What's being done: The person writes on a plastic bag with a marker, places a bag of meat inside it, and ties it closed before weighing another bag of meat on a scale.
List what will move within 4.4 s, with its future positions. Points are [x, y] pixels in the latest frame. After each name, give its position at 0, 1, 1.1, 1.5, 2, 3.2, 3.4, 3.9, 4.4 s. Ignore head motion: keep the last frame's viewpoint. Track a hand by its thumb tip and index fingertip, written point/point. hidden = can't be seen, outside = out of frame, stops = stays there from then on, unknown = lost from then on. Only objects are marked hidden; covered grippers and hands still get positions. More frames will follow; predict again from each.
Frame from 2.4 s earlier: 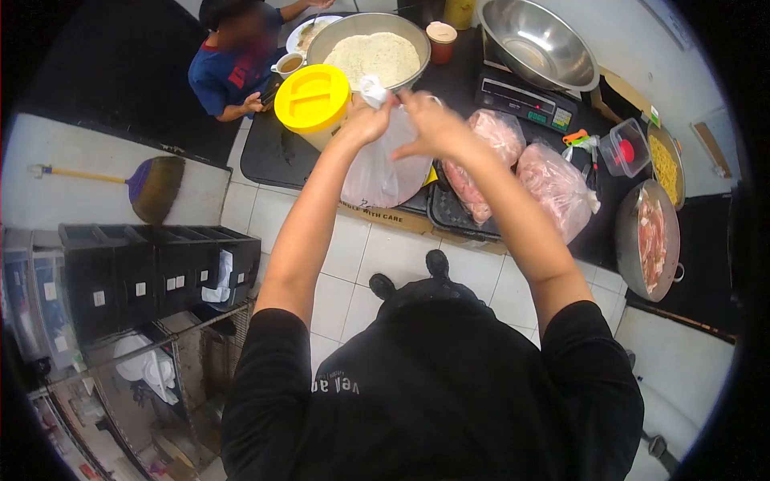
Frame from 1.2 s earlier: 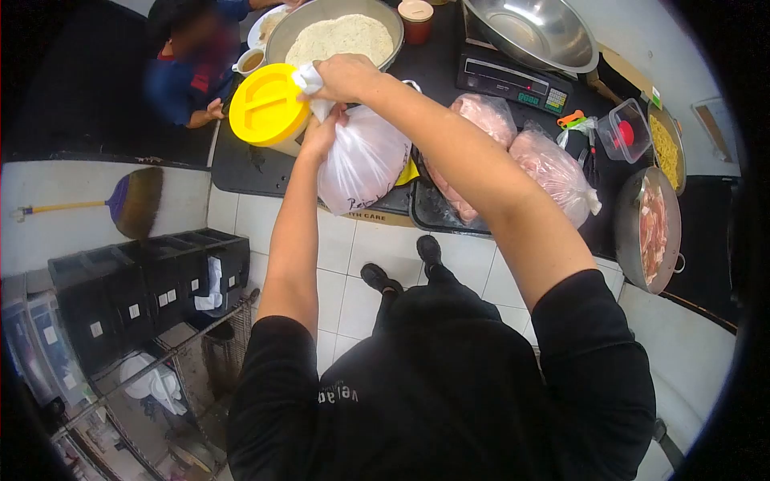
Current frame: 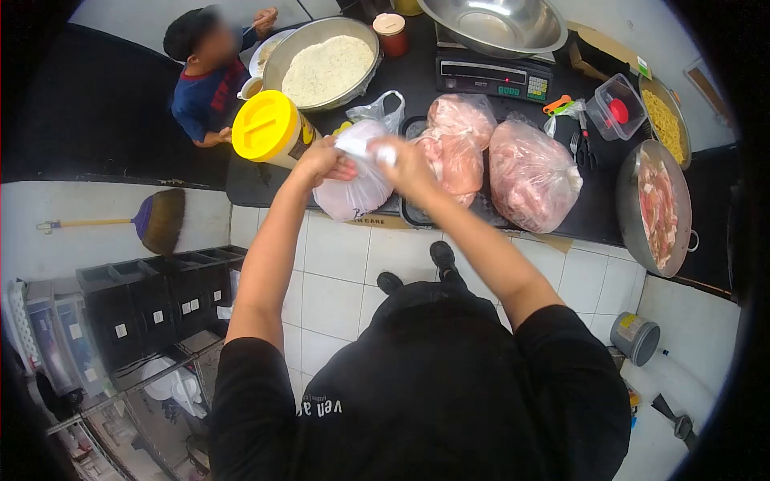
filled white plastic bag: [355, 180] [363, 165] [363, 166] [366, 169] [340, 182] stops
pile of white plastic bags: [225, 311] [225, 311] [225, 311] [225, 311] [225, 311] [225, 311] [225, 311] [244, 290] [245, 293]
black plastic drawer: [252, 291] [252, 291] [252, 291] [252, 291] [252, 291] [252, 291] [244, 288] [218, 282] [218, 282]
left hand: [344, 142]/[346, 142] [337, 155]/[342, 149] [338, 150]/[339, 146] [342, 158]/[324, 120] [359, 163]/[360, 148] [252, 288]/[239, 287] [251, 286]/[244, 286] [256, 289]/[252, 287] [264, 303]/[264, 301]
right hand: [374, 156]/[372, 145] [359, 161]/[356, 156] [365, 170]/[361, 167] [357, 159]/[356, 152] [344, 178]/[341, 148] [270, 226]/[275, 223] [276, 263]/[279, 265] [242, 288]/[246, 287] [252, 288]/[252, 286]

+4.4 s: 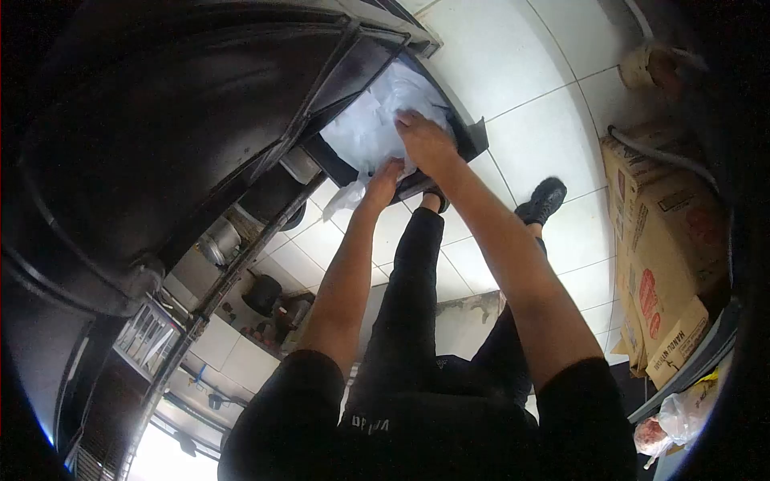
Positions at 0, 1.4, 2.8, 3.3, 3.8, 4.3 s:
empty white plastic bag: hidden [392, 131] [409, 124] [458, 136] [501, 112] [606, 179]
pile of white plastic bags: [377, 126] [375, 130] [388, 137] [380, 131] [379, 139] [418, 111]
left hand: [402, 171]/[403, 162] [377, 143]/[373, 135] [370, 130]/[359, 118] [384, 133]/[381, 116] [349, 136]/[341, 142] [462, 173]/[447, 132]
right hand: [415, 137]/[408, 123] [410, 135]/[421, 128] [479, 113]/[483, 106] [531, 117]/[523, 110] [620, 128]/[600, 117] [616, 210]/[615, 198]

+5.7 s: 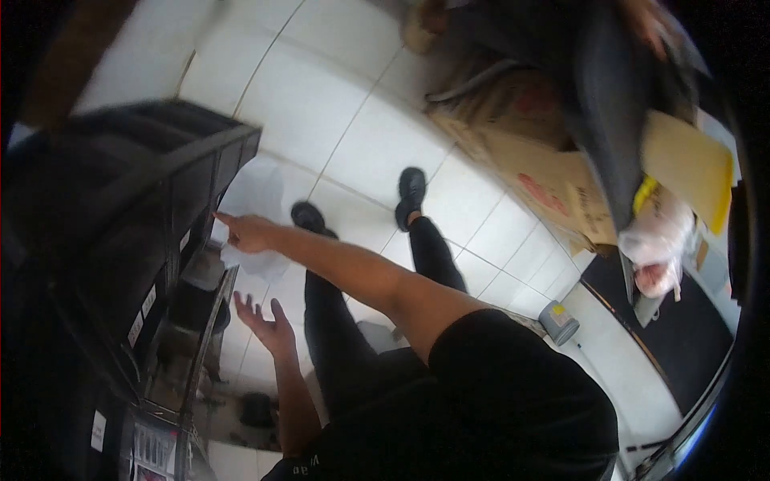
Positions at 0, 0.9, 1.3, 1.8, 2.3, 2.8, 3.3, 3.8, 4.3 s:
large knotted clear bag of meat: [657, 278] [657, 278] [666, 268] [703, 303] [718, 300] hidden [727, 210] [729, 231] [729, 231]
empty white plastic bag: [253, 210] [594, 335] [671, 296] [688, 225] [642, 249] [681, 296] [587, 338] [666, 325] [681, 336]
left hand: [276, 297]/[239, 288] [597, 329]/[601, 324] [699, 264]/[698, 247] [707, 205]/[698, 196] [658, 226]/[662, 207] [686, 286]/[693, 271] [583, 368]/[578, 364] [666, 323]/[670, 314] [692, 332]/[696, 329]
right hand: [232, 239]/[222, 218] [667, 306]/[665, 311] [682, 279]/[675, 282] [716, 310]/[712, 313] unknown

